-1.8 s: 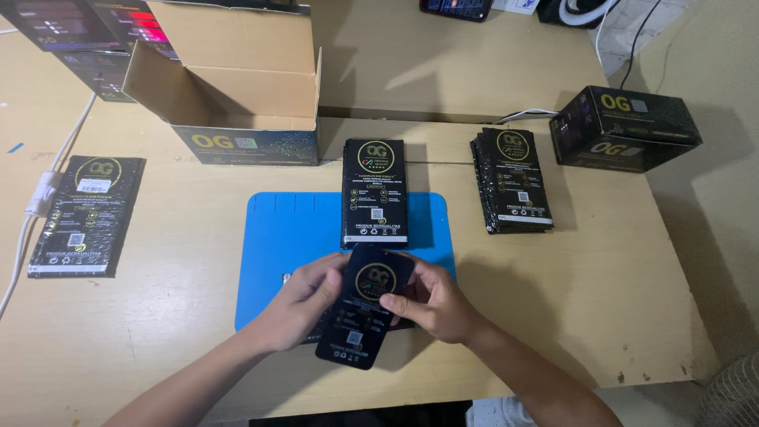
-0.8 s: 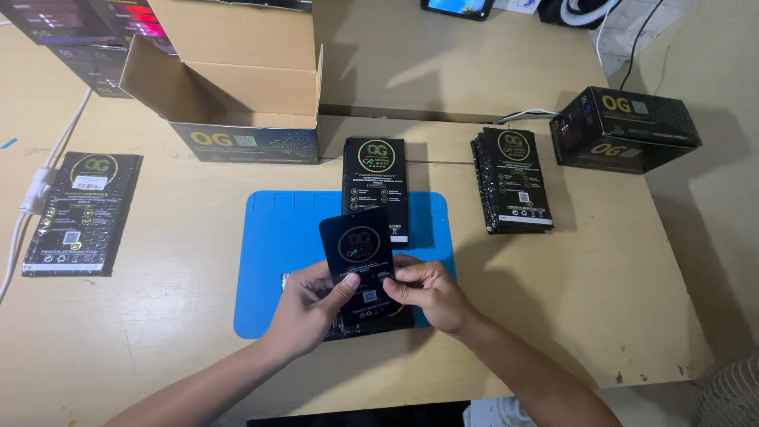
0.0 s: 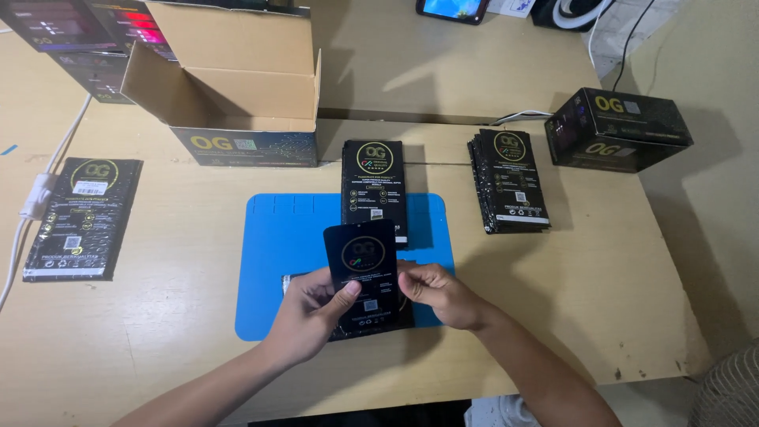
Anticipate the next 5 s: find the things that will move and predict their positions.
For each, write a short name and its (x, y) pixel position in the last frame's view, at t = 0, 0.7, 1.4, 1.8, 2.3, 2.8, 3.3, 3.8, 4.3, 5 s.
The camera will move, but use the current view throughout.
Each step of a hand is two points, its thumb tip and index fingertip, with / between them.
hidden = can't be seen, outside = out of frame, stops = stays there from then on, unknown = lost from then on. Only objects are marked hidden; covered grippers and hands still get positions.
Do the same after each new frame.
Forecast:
phone display panel with orange flex cable: (363, 275) (364, 281) (386, 332) (393, 268) (364, 226) (366, 228) (373, 219) (372, 222) (372, 223) (429, 184)
left hand: (356, 283)/(365, 294) (358, 285)/(374, 275) (375, 334)/(396, 269) (344, 269)/(389, 286) (354, 286)/(361, 245) (375, 307)/(376, 266) (370, 296)/(388, 297) (371, 300)/(388, 295) (380, 296)/(382, 299) (381, 316)/(383, 273)
right hand: (398, 279)/(368, 278) (411, 267)/(389, 288) (390, 309)/(385, 269) (416, 258)/(427, 238) (379, 290)/(374, 273) (383, 290)/(384, 289) (388, 284)/(383, 280) (388, 284)/(379, 275) (382, 289)/(377, 279) (434, 250)/(425, 228)

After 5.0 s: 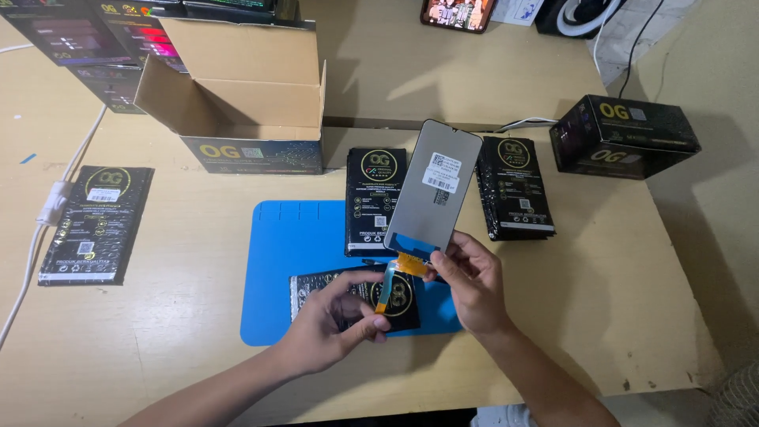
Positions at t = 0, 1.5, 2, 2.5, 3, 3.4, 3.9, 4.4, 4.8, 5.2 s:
phone display panel with orange flex cable: (432, 191) (402, 203) (401, 204) (400, 204) (400, 205) (401, 204) (402, 204) (376, 232) (342, 267) (348, 284)
left hand: (384, 322)/(387, 279) (375, 365)/(377, 337) (371, 367)/(374, 337) (374, 360)/(374, 338) (370, 364)/(370, 336) (372, 358)/(372, 334) (371, 361)/(368, 335) (330, 270)/(327, 240) (343, 267)/(348, 251) (357, 277)/(359, 272)
right hand: (436, 256)/(428, 234) (412, 263)/(406, 242) (412, 263)/(406, 239) (412, 263)/(404, 246) (412, 264)/(404, 249) (411, 264)/(405, 252) (412, 263)/(405, 250) (393, 294)/(389, 282) (378, 309)/(378, 306) (437, 283)/(433, 263)

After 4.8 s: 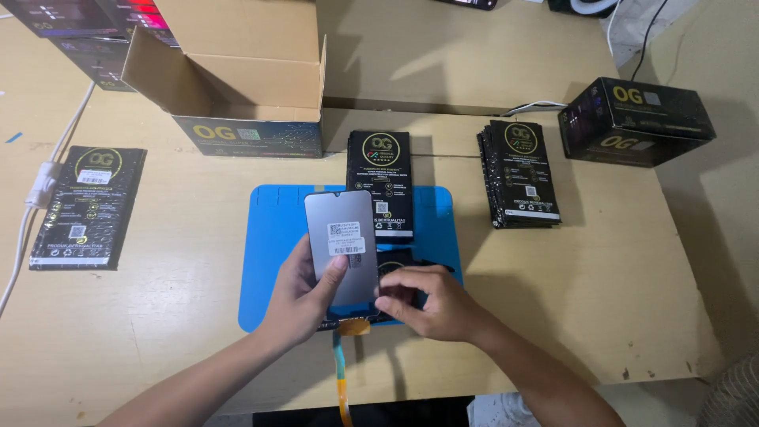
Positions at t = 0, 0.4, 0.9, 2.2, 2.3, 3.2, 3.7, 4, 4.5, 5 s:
phone display panel with orange flex cable: (344, 255) (349, 272) (363, 273) (370, 297) stops
left hand: (345, 255)/(350, 239) (358, 265)/(361, 259) (352, 249)/(361, 257) (352, 298)/(331, 253) stops
right hand: (380, 298)/(380, 295) (441, 272)/(436, 251) (453, 271)/(440, 266) (369, 271)/(388, 282) (368, 269)/(388, 281) (370, 268)/(387, 278) stops

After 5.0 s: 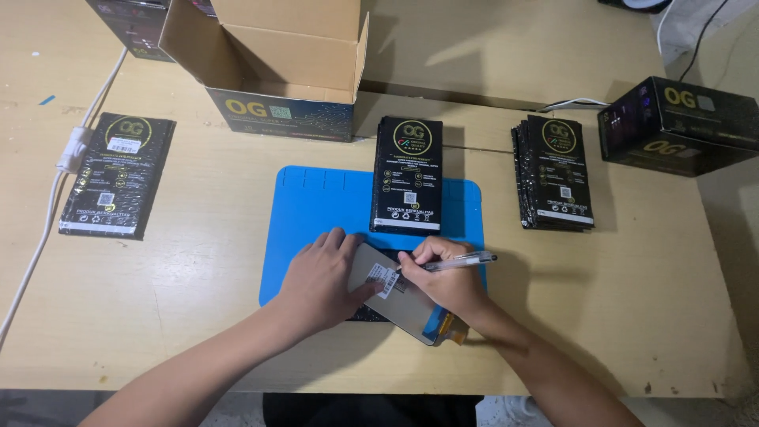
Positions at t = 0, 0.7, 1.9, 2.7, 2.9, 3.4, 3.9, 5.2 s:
phone display panel with orange flex cable: (391, 292) (407, 298) (481, 251) (492, 203) (493, 202) (494, 204) (503, 204) hidden
black OG bubble pouch: (366, 313) (366, 313) (387, 288) (382, 265) (383, 263) (383, 265) (383, 266) (400, 269)
black and clear ballpoint pen: (449, 263) (445, 268) (467, 293) stops
left hand: (373, 286)/(357, 242) (387, 288)/(393, 245) (401, 342)/(395, 249) (403, 300)/(377, 205) (402, 297)/(383, 210) (403, 302)/(382, 212) (401, 300)/(384, 214) (397, 286)/(381, 209)
right hand: (400, 256)/(417, 270) (452, 292)/(453, 269) (514, 227)/(507, 183) (526, 215)/(558, 182) (528, 216)/(566, 183) (531, 220)/(572, 186) (540, 222)/(586, 188) (438, 264)/(441, 228)

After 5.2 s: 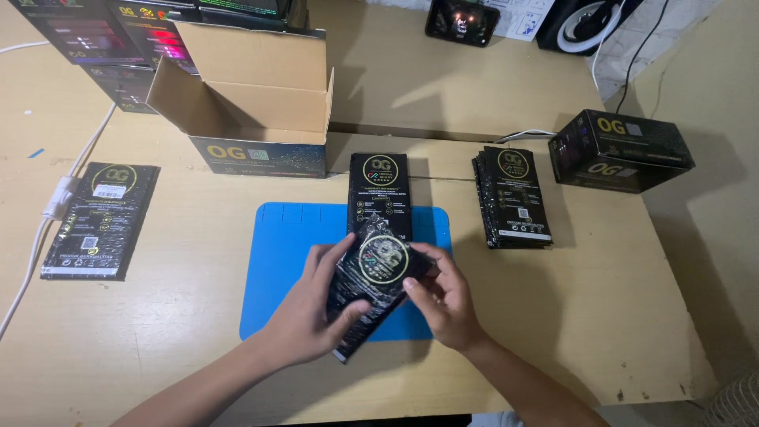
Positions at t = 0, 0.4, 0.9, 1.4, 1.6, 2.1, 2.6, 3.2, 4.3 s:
black OG bubble pouch: (368, 287) (356, 264) (406, 217) (525, 188) stops
black and clear ballpoint pen: (434, 308) (434, 308) (434, 308) (434, 308) (434, 308) (434, 308) (434, 308) (460, 319) (461, 262)
black OG bubble pouch: (381, 193) (381, 193) (381, 193) (381, 193) (381, 193) (381, 193) (401, 212) (328, 275) (336, 277)
left hand: (367, 305)/(351, 235) (345, 268)/(345, 240) (336, 272)/(333, 245) (345, 277)/(341, 257) (347, 280)/(345, 264) (352, 283)/(350, 265) (345, 268)/(344, 257) (350, 304)/(313, 223) (344, 290)/(331, 242)
right hand: (407, 283)/(408, 250) (392, 293)/(398, 239) (436, 260)/(435, 219) (560, 212)/(552, 188) (551, 215)/(546, 206) (423, 246)/(416, 222) (419, 246)/(420, 227) (361, 337)/(350, 324) (452, 246)/(449, 215)

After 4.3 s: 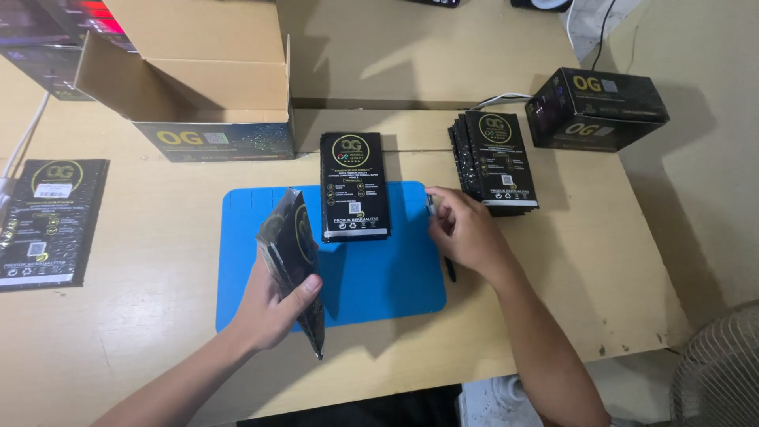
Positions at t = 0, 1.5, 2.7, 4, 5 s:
black and clear ballpoint pen: (441, 237) (434, 209) stops
black OG bubble pouch: (294, 267) (316, 281) (324, 273) (279, 311) (279, 311)
phone display panel with black OG film: hidden hidden (379, 240) (378, 271) (337, 234)
left hand: (318, 277)/(302, 227) (337, 302)/(335, 238) (346, 298)/(333, 228) (357, 303)/(351, 308) (304, 248)/(303, 224)
right hand: (431, 221)/(426, 190) (390, 271)/(386, 265) (392, 251)/(402, 257) (434, 223)/(432, 227) (389, 248)/(402, 237)

